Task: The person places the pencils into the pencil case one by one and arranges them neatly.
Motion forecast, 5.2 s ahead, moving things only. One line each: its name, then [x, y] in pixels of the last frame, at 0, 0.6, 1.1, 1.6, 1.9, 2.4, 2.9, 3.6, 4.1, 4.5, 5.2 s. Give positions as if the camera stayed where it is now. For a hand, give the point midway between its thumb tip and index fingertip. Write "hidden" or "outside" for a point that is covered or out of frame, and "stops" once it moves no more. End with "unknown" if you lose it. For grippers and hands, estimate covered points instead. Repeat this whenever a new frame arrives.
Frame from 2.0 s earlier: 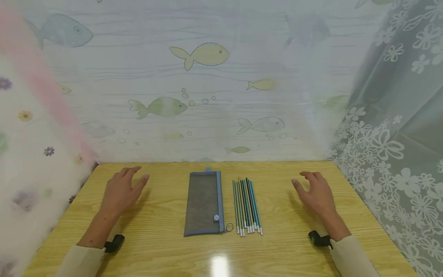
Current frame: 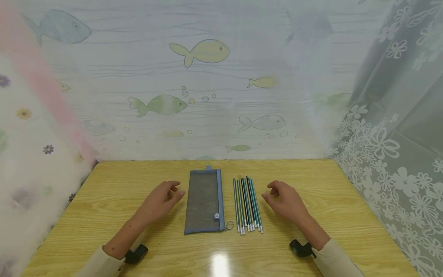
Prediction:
left hand: [181, 187] [191, 193] [207, 193] [216, 192] [217, 191] [217, 192] [217, 193] [215, 205] [213, 206] [216, 204] [218, 201]
right hand: [263, 191] [256, 196] [254, 199] [254, 198] [253, 198] [254, 198] [254, 202] [255, 205] [257, 205] [258, 204] [254, 198]

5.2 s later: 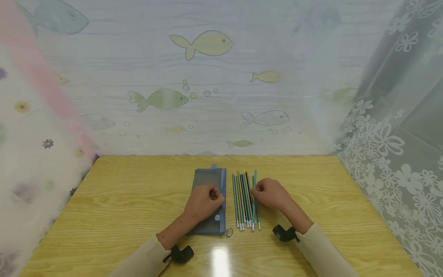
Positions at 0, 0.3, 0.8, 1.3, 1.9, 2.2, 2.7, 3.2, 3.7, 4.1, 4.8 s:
teal striped pencil: [254, 200] [248, 197] [234, 192] [227, 195] [225, 196] [225, 197] hidden hidden hidden hidden hidden
right hand: [254, 194] [247, 192] [233, 187] [226, 188] [223, 192] [224, 194] [222, 193] [223, 189] [235, 189] [248, 191] [256, 200]

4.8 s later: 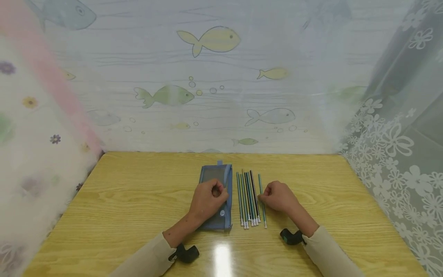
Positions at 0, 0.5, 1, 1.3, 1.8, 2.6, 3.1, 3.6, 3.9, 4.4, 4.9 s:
teal striped pencil: [263, 201] [267, 202] [259, 196] [248, 192] [239, 191] [230, 193] [229, 194] [228, 194] [228, 195] [227, 194] hidden
right hand: [261, 199] [266, 202] [259, 196] [248, 193] [239, 190] [230, 193] [229, 193] [226, 190] stops

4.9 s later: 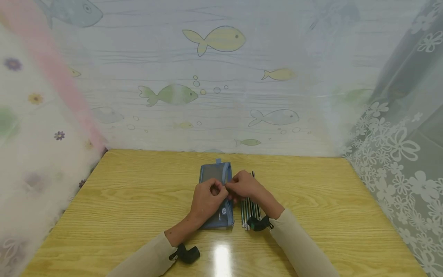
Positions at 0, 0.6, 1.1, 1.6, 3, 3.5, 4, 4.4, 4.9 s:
black striped pencil: [257, 197] [257, 197] [257, 197] [259, 198] [248, 193] [235, 195] [230, 193] stops
right hand: [225, 190] [241, 188] [256, 195] [259, 200] [249, 197] [234, 196] [229, 193] [228, 193] [225, 191]

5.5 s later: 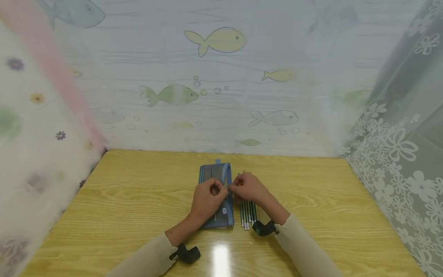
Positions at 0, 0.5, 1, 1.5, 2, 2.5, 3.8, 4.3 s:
yellow striped pencil: [255, 200] [255, 200] [255, 200] [255, 200] [258, 200] [262, 201] [234, 196] [227, 194]
right hand: [229, 190] [245, 190] [252, 194] [255, 196] [257, 200] [259, 200] [233, 191] [225, 190]

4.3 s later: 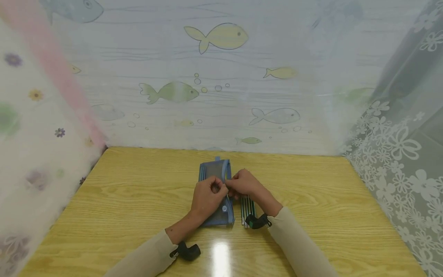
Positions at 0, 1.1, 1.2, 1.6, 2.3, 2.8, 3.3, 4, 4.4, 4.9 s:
teal striped pencil: [253, 198] [253, 198] [253, 198] [253, 198] [258, 198] [262, 199] [254, 196] [238, 196] [231, 193] [230, 193]
right hand: [226, 188] [244, 192] [246, 193] [250, 195] [259, 199] [261, 201] [254, 196] [239, 194] [230, 192] [228, 192]

